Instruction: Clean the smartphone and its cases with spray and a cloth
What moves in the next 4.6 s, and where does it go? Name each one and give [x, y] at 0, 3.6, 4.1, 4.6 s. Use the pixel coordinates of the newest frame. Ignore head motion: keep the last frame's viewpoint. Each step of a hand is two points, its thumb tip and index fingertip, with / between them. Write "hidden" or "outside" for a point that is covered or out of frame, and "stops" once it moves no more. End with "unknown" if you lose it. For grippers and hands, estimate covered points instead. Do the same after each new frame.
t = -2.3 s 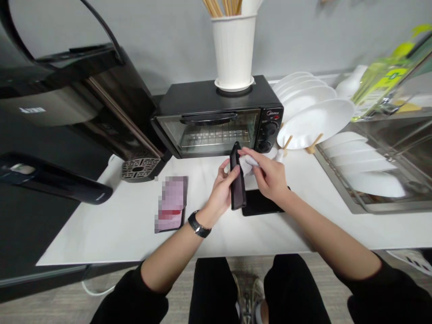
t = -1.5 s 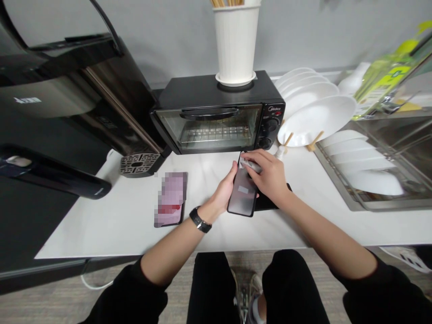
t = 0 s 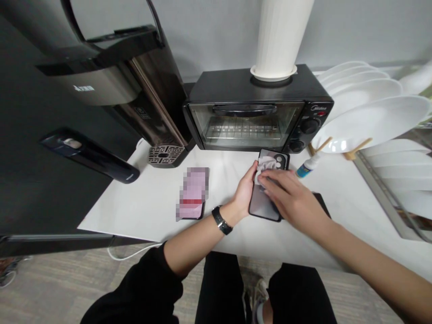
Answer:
translucent black phone case: [269, 185] [269, 197] stops
white cleaning cloth: [266, 169] [277, 204] [279, 200] [277, 191]
left hand: [260, 160]/[279, 163] [271, 172]/[286, 174] [273, 174]/[288, 176] [270, 172]/[285, 175]
right hand: [270, 192]/[257, 182] [273, 260]/[269, 201] [272, 248]/[271, 193] [271, 247]/[272, 191]

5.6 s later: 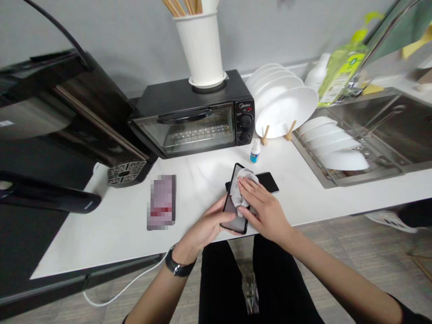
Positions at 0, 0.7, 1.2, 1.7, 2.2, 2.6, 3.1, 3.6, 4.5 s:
translucent black phone case: [237, 200] [235, 195] [248, 187] [239, 190] [232, 193] [232, 193] [238, 182] [242, 184] [231, 192]
white cleaning cloth: [243, 187] [246, 180] [223, 207] [231, 198] [240, 186] [239, 185] [222, 203] [220, 211] [227, 195]
left hand: [238, 214]/[242, 190] [231, 199]/[236, 193] [229, 203]/[230, 202] [233, 202]/[231, 208] [230, 198]/[229, 209] [229, 198]/[229, 209] [230, 202]/[230, 206] [231, 203]/[231, 205] [229, 200]/[228, 209]
right hand: [239, 209]/[236, 184] [253, 185]/[248, 182] [224, 220]/[221, 195] [224, 212]/[230, 190] [226, 203]/[237, 182] [225, 204]/[236, 178] [215, 216]/[224, 183] [220, 228]/[219, 193] [217, 216]/[228, 183]

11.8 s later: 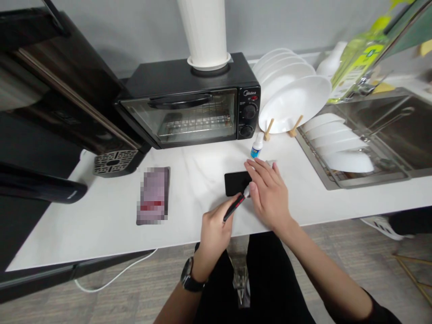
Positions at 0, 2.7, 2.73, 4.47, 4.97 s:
translucent black phone case: [240, 200] hidden hidden hidden [210, 157]
white cleaning cloth: [248, 190] [234, 216] [233, 213] [214, 165] [208, 172]
right hand: [233, 208]/[214, 197] [244, 213]/[227, 197] [246, 208]/[228, 194] [222, 164]/[209, 146] [215, 178]/[202, 166]

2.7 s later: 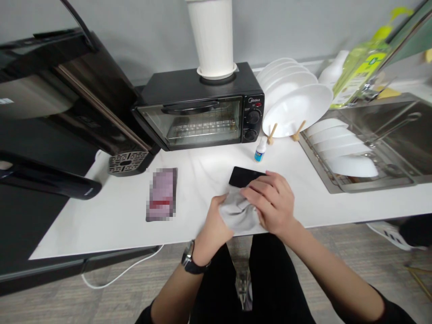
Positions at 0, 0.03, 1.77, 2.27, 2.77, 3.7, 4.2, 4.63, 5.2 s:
translucent black phone case: hidden hidden hidden [216, 158] [225, 172] [217, 162] [222, 168] [227, 172] [224, 163]
white cleaning cloth: [238, 212] [238, 209] [220, 165] [214, 171] [218, 161] [215, 166] [215, 167] [224, 160] [215, 181]
right hand: [247, 209]/[232, 194] [249, 204]/[234, 191] [227, 164]/[216, 147] [220, 178]/[209, 166] [217, 181]/[212, 152] [223, 177]/[207, 166] [220, 177]/[208, 158] [227, 166]/[218, 144] [216, 189]/[202, 166]

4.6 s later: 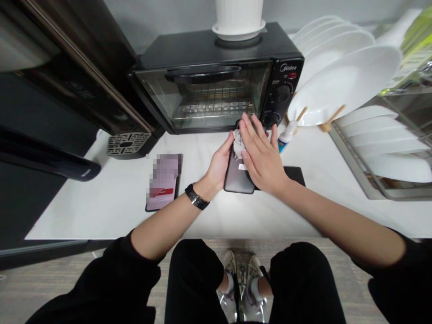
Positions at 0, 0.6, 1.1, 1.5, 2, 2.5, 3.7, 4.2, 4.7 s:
translucent black phone case: [240, 162] [237, 150] [246, 169] [232, 147] [238, 155] [232, 149] [239, 153] [219, 137] [219, 140]
white cleaning cloth: [240, 146] [227, 171] [251, 139] [225, 160] [235, 134] [226, 142] [240, 133] [232, 142] [226, 155]
left hand: [230, 133]/[236, 123] [224, 132]/[234, 115] [244, 137]/[254, 130] [214, 127]/[225, 111] [227, 131]/[238, 120] [220, 130]/[233, 119] [223, 129]/[235, 118] [203, 119]/[212, 100] [198, 122]/[217, 108]
right hand: [242, 154]/[236, 123] [228, 181]/[212, 151] [245, 147]/[261, 110] [230, 178]/[213, 154] [242, 152]/[240, 121] [234, 164]/[227, 134] [237, 158]/[238, 121] [228, 172]/[224, 135] [223, 192]/[214, 151]

